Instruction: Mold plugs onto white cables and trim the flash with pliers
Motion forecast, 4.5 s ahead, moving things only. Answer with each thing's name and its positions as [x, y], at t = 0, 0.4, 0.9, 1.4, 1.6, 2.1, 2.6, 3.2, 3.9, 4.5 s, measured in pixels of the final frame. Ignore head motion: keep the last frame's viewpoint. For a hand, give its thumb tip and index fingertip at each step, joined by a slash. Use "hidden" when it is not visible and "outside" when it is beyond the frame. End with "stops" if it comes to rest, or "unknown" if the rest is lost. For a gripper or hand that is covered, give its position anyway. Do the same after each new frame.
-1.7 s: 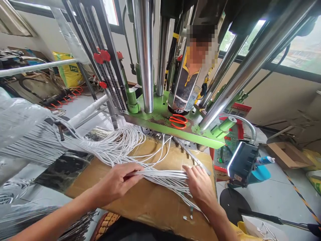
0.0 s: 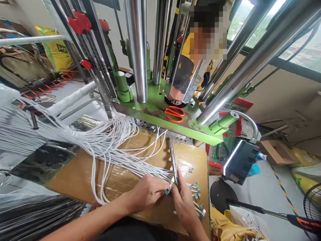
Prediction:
small bunch of white cables: [161, 191] [162, 191] [162, 181] [164, 181] [164, 180] [164, 180] [165, 181] [164, 181] [161, 178] [161, 177]
left hand: [163, 190]/[170, 196] [162, 190]/[171, 192] [164, 180]/[163, 188] [166, 179]/[171, 179] [166, 178]/[172, 177] [166, 178]/[173, 176] [165, 178]/[171, 178] [166, 176]/[172, 176] [163, 166]/[169, 167] [163, 165]/[169, 166]
right hand: [175, 182]/[176, 167] [174, 184]/[176, 167] [169, 187]/[177, 165] stops

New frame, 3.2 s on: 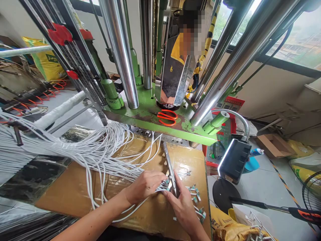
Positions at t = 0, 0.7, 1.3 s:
left hand: [162, 181]/[169, 181] [159, 171]/[165, 171] [159, 170]/[165, 170]

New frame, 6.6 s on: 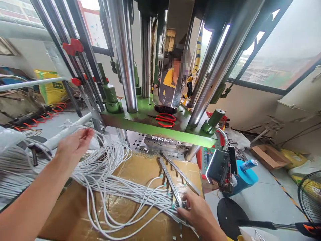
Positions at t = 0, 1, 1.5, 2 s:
long metal plug-holder bar: [171, 181] [167, 141] hidden hidden
small bunch of white cables: [153, 204] [156, 162] [150, 154] [151, 153]
right hand: [183, 204]/[184, 203] [172, 148]/[175, 145] unknown

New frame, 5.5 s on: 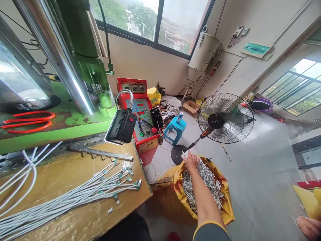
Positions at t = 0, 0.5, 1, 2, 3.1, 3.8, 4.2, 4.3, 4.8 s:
long metal plug-holder bar: [101, 153] [101, 153] [101, 153] [101, 153] [101, 153] [101, 152] [83, 172] [86, 173] [80, 175]
large bundle of white cables: [55, 204] [55, 204] [55, 204] outside outside stops
small bunch of white cables: hidden hidden hidden hidden outside [29, 220] [65, 219] [68, 217] [71, 211]
white plastic molding scrap: [187, 156] [191, 167] [187, 164] hidden hidden hidden hidden hidden hidden
right hand: [186, 158]/[189, 153] [191, 171]/[190, 167] [181, 167]/[184, 166] [69, 194]/[56, 193] [80, 193]/[69, 194] [118, 153]/[116, 151] [89, 189]/[89, 178] [88, 192]/[91, 178] [79, 195]/[81, 177]

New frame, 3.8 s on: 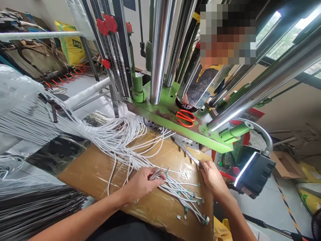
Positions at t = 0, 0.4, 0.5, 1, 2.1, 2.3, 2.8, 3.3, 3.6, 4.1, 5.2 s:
long metal plug-holder bar: [190, 154] [179, 163] [179, 165] [179, 165] [180, 164] [180, 164] [180, 164] [180, 164] [181, 164] [181, 165] [184, 169]
small bunch of white cables: [156, 175] [164, 193] [164, 193] [165, 190] [165, 183] [165, 183] [160, 177] [163, 179] [163, 180] [161, 177] [169, 176]
left hand: [163, 180]/[164, 183] [165, 192]/[175, 195] [166, 193]/[175, 195] [170, 189]/[179, 191] [168, 174]/[177, 175] [170, 175]/[179, 175] [171, 163]/[171, 164] [169, 162]/[178, 165] [173, 162]/[178, 161] [171, 156]/[175, 157] [185, 156]/[187, 142]
right hand: [203, 169]/[199, 163] [180, 184]/[179, 171] [178, 185]/[179, 171] [177, 185]/[178, 168] [175, 186]/[176, 171] [174, 186]/[176, 173] [175, 185]/[176, 170] [175, 185]/[177, 170] [175, 185]/[175, 173] [175, 184]/[177, 169] [192, 166]/[192, 169]

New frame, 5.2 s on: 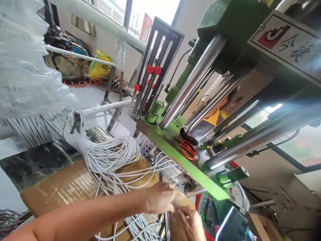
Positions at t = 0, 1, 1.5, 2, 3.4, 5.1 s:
long metal plug-holder bar: hidden hidden hidden hidden [184, 212] [173, 199]
small bunch of white cables: [155, 167] [163, 163] [164, 162] [163, 161] [171, 219] [115, 147]
left hand: [170, 198]/[175, 181] [156, 168]/[157, 161] [158, 169]/[160, 167] [161, 162]/[161, 164] [166, 222]/[155, 230] [116, 154]/[114, 164]
right hand: [175, 211]/[174, 217] [194, 238]/[197, 231] [183, 200]/[178, 202] [182, 161]/[183, 160] outside/[186, 233] [149, 190]/[146, 192]

